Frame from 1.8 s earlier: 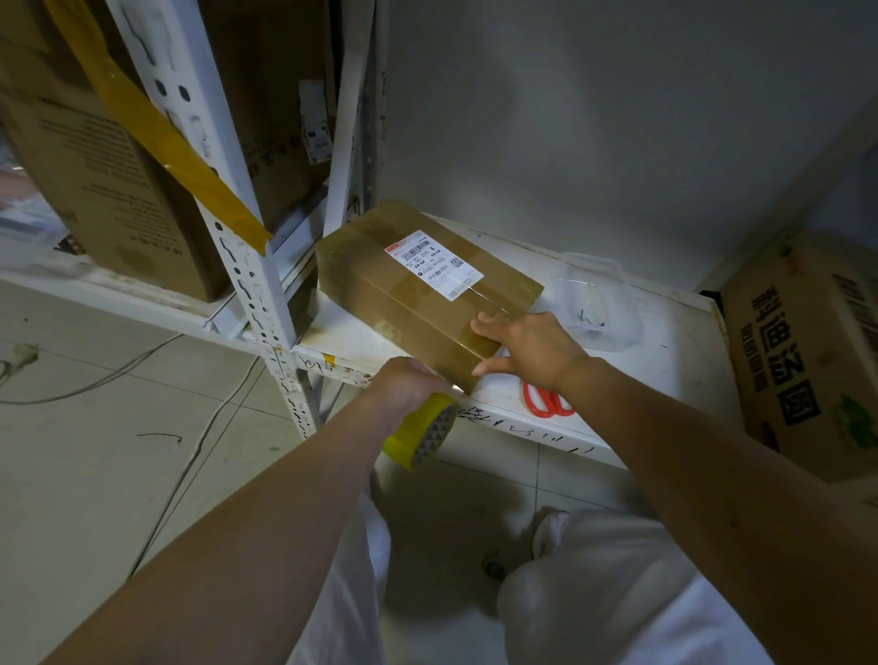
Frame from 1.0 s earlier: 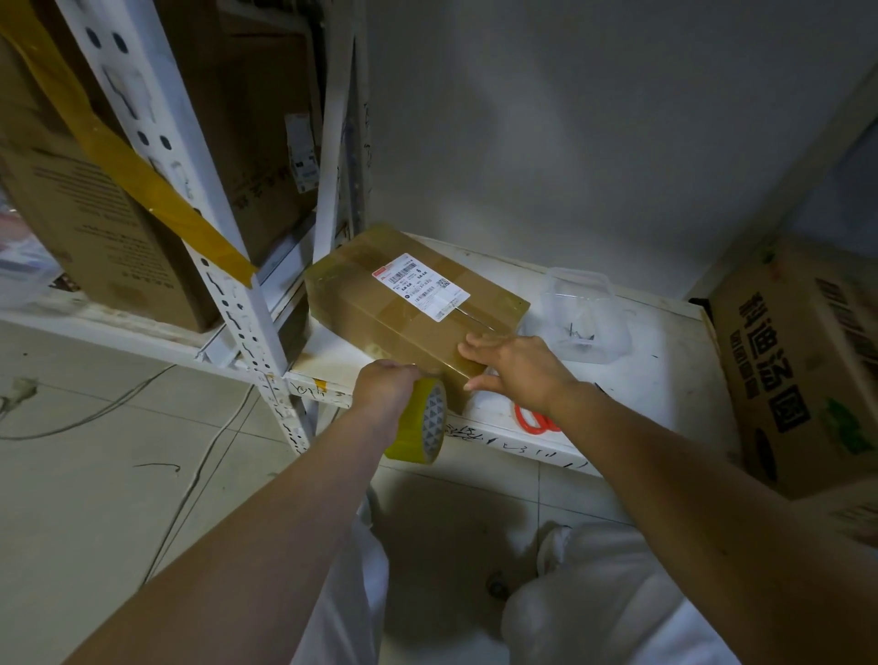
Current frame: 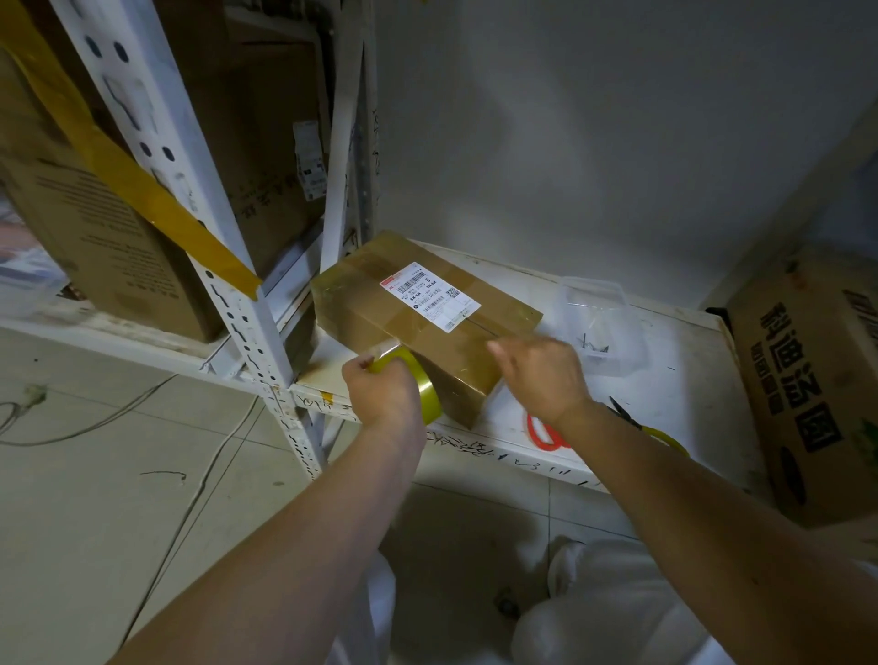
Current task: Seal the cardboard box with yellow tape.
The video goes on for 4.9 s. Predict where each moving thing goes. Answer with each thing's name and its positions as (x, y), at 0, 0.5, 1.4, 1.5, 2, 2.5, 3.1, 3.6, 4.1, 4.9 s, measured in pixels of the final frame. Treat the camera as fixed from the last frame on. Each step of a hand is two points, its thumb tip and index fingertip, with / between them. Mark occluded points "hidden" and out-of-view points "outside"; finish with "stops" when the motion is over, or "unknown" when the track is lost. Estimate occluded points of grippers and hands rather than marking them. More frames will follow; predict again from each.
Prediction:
small cardboard box with white label: (423, 321) (438, 317) (465, 321) stops
yellow tape roll: (416, 385) (426, 373) (397, 352) (404, 359) (423, 383) (417, 383) (426, 372) (506, 373) (560, 406) (566, 412)
red-handled scissors: (545, 428) (545, 428) (548, 416) (548, 418) (557, 435) (557, 435) (550, 418) (549, 418) (567, 434) (567, 434)
left hand: (392, 366)/(375, 352) (416, 340)/(400, 336) (379, 320)/(370, 307) (380, 328)/(376, 316) (402, 348)/(394, 336) (399, 351)/(390, 337) (409, 347)/(400, 329) (496, 351)/(498, 337) (553, 371)/(556, 359) (565, 372)/(573, 360)
right hand: (489, 338)/(492, 348) (487, 342)/(535, 326) (547, 416)/(567, 416) (542, 429)/(564, 421) (521, 376)/(533, 334) (506, 378)/(528, 337) (551, 418)/(573, 409) (543, 410)/(564, 441) (612, 365)/(608, 375) (574, 364)/(569, 367)

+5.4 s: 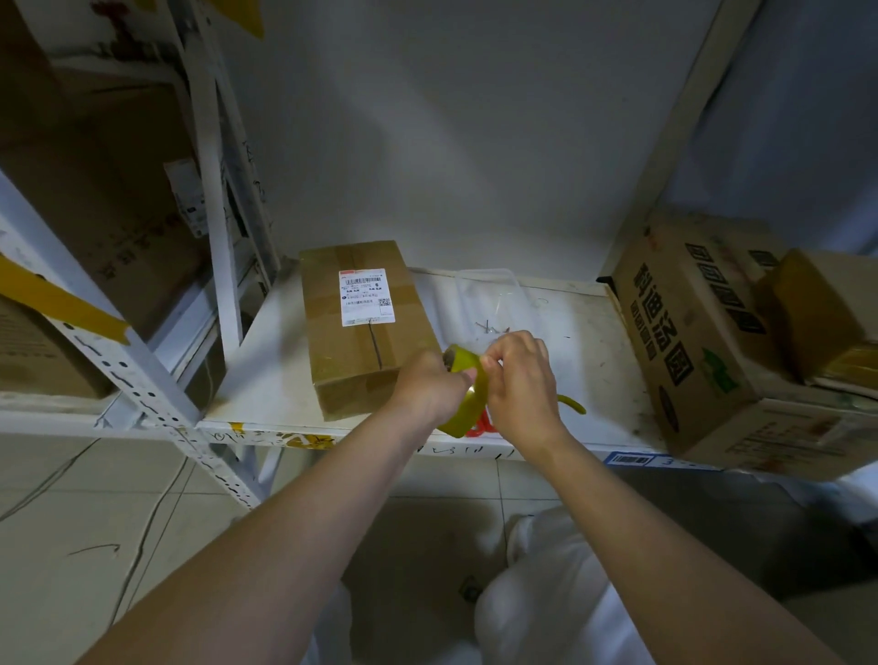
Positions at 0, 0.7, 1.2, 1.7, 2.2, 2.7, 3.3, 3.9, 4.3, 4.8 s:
yellow tape roll: (465, 391) (494, 368) (572, 352) (563, 325) (528, 310) stops
red-handled scissors: (480, 424) (480, 424) (480, 424) (480, 424) (480, 424) (500, 395) (591, 346) (546, 344) stops
clear plastic container with nails: (494, 307) (494, 307) (494, 307) (495, 301) (481, 313) (482, 311) (484, 307) (477, 301) (476, 302) (469, 303)
yellow-handled pliers: (567, 402) (567, 402) (567, 402) (567, 402) (567, 402) (567, 402) (567, 402) (567, 402) (524, 385) (508, 373)
left hand: (473, 365)/(463, 371) (487, 350)/(496, 352) (496, 387)/(489, 373) (481, 350)/(484, 334) (463, 348)/(466, 325) (465, 339)/(470, 334) (478, 340)/(487, 329) (477, 341)/(480, 324) (482, 360)/(488, 332) (463, 357)/(471, 344)
right hand: (489, 354)/(486, 361) (520, 340)/(501, 366) (575, 347)/(576, 359) (573, 344)/(563, 330) (492, 369)/(504, 377) (505, 389)/(510, 383) (591, 343)/(608, 355) (549, 348)/(559, 349) (529, 395)/(537, 383) (496, 356)/(497, 361)

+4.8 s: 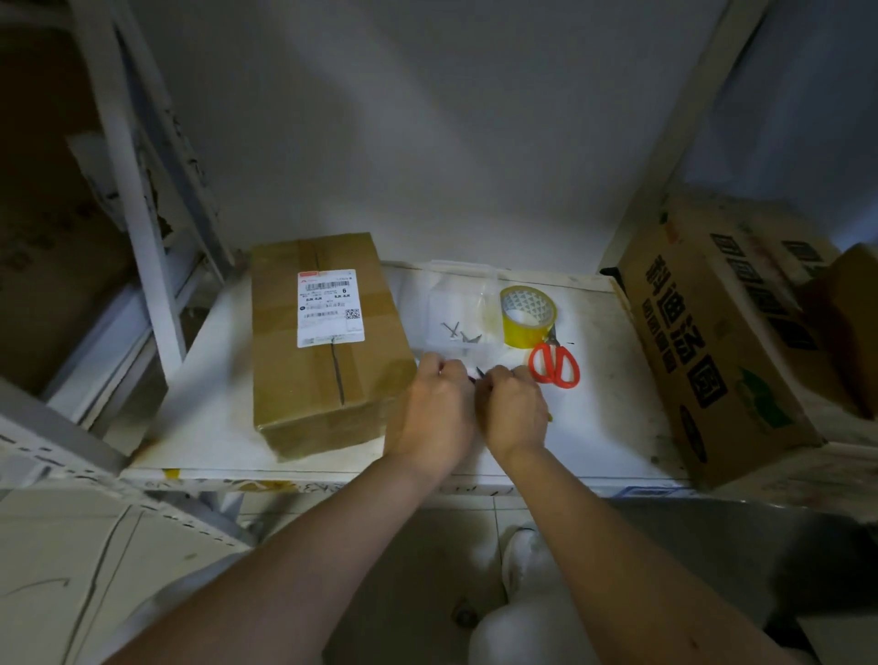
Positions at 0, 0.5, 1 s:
small cardboard box with white label: (329, 341) (321, 333) (356, 297)
left hand: (451, 388)/(461, 369) (286, 383)/(255, 399) (300, 333)/(281, 321)
right hand: (491, 377)/(492, 380) (370, 368)/(377, 344) (358, 348)/(389, 335)

